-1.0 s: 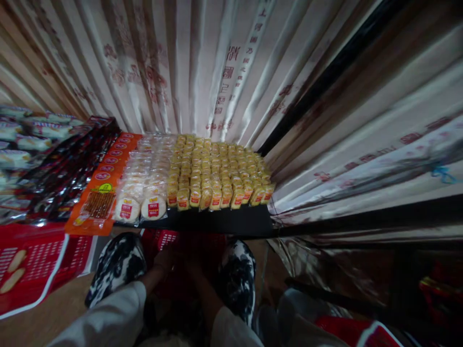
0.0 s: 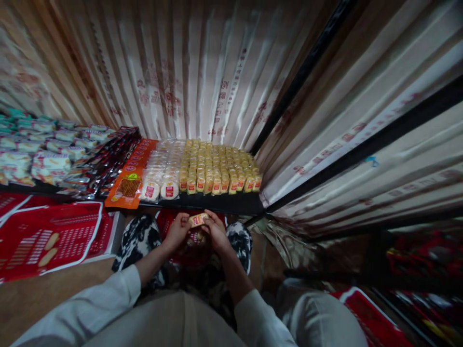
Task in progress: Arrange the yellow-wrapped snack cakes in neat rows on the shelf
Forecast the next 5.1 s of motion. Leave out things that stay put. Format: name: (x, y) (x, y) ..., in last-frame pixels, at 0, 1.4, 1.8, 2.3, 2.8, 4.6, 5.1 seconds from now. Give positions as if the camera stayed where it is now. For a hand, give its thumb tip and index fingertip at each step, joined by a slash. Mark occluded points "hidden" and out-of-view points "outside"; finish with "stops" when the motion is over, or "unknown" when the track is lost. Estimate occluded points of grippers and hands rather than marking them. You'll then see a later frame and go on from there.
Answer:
yellow-wrapped snack cake: (198, 220) (244, 189) stops
left hand: (190, 222)/(190, 217) (242, 201)/(244, 194) (242, 198)/(243, 191) (240, 199)/(242, 192) (239, 199)/(244, 198) (197, 238)/(198, 237) (215, 220)/(213, 218)
right hand: (204, 218)/(205, 211) (246, 194)/(249, 192) (245, 191)/(246, 191) (244, 191)/(244, 192) (246, 191)/(244, 192) (198, 232)/(194, 231) (214, 218)/(216, 212)

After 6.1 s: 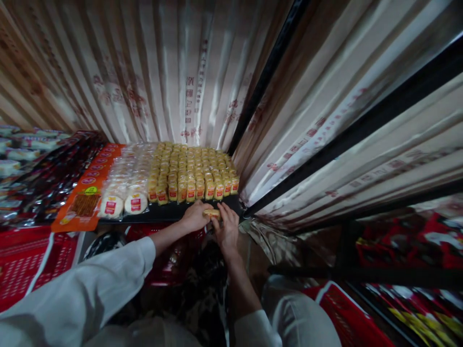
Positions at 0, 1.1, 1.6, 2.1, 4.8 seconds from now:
yellow-wrapped snack cake: (211, 212) hidden hidden (237, 188) (235, 190)
left hand: (208, 216)/(212, 210) (239, 192)/(244, 192) (239, 188)/(244, 186) (222, 225)/(232, 222) (175, 247)/(175, 245)
right hand: (215, 217)/(219, 205) (232, 207)/(239, 195) (231, 205)/(236, 191) (232, 205)/(235, 193) (175, 239)/(175, 244)

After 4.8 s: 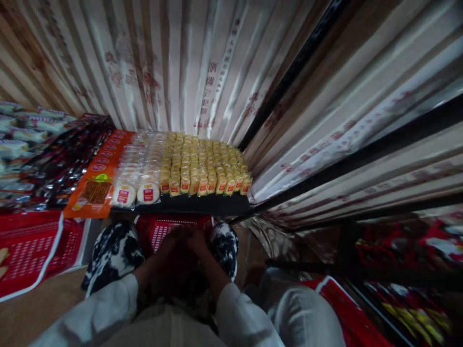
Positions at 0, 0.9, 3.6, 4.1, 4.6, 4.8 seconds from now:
left hand: (185, 237)/(184, 236) (218, 210)/(217, 203) unknown
right hand: (186, 230)/(186, 235) (220, 216)/(220, 209) unknown

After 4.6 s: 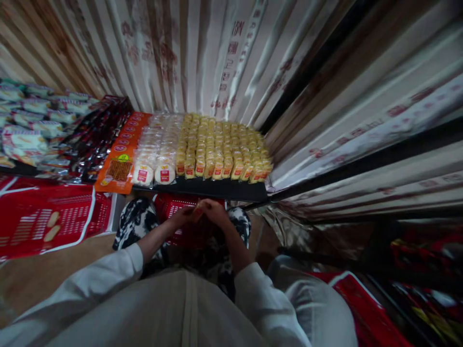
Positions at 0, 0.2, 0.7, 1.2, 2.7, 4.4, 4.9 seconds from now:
yellow-wrapped snack cake: (197, 211) (203, 208) (218, 199) (229, 195) (251, 175) hidden hidden
left hand: (202, 216)/(200, 212) (204, 215)/(201, 210) (216, 205)/(211, 197) (222, 199)/(223, 191) (245, 188)/(251, 182) unknown
right hand: (200, 206)/(198, 204) (206, 202)/(205, 203) (225, 199)/(223, 194) (233, 198)/(232, 194) (258, 191)/(259, 179) unknown

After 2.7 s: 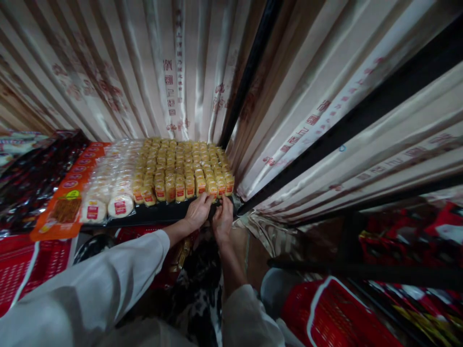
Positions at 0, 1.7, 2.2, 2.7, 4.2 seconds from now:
yellow-wrapped snack cake: hidden hidden hidden (161, 240) (199, 193)

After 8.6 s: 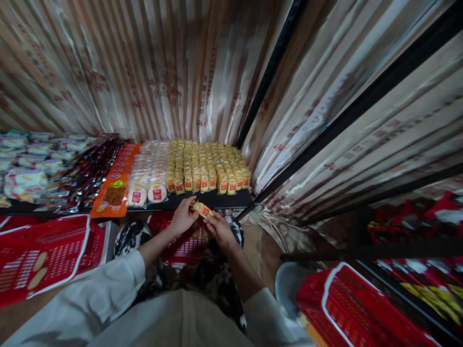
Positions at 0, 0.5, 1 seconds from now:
yellow-wrapped snack cake: (203, 210) (210, 193) (215, 183)
left hand: (196, 213)/(198, 198) (208, 194)/(211, 184) (214, 187)/(216, 177)
right hand: (206, 215)/(209, 214) (216, 205)/(219, 199) (216, 200)/(214, 189)

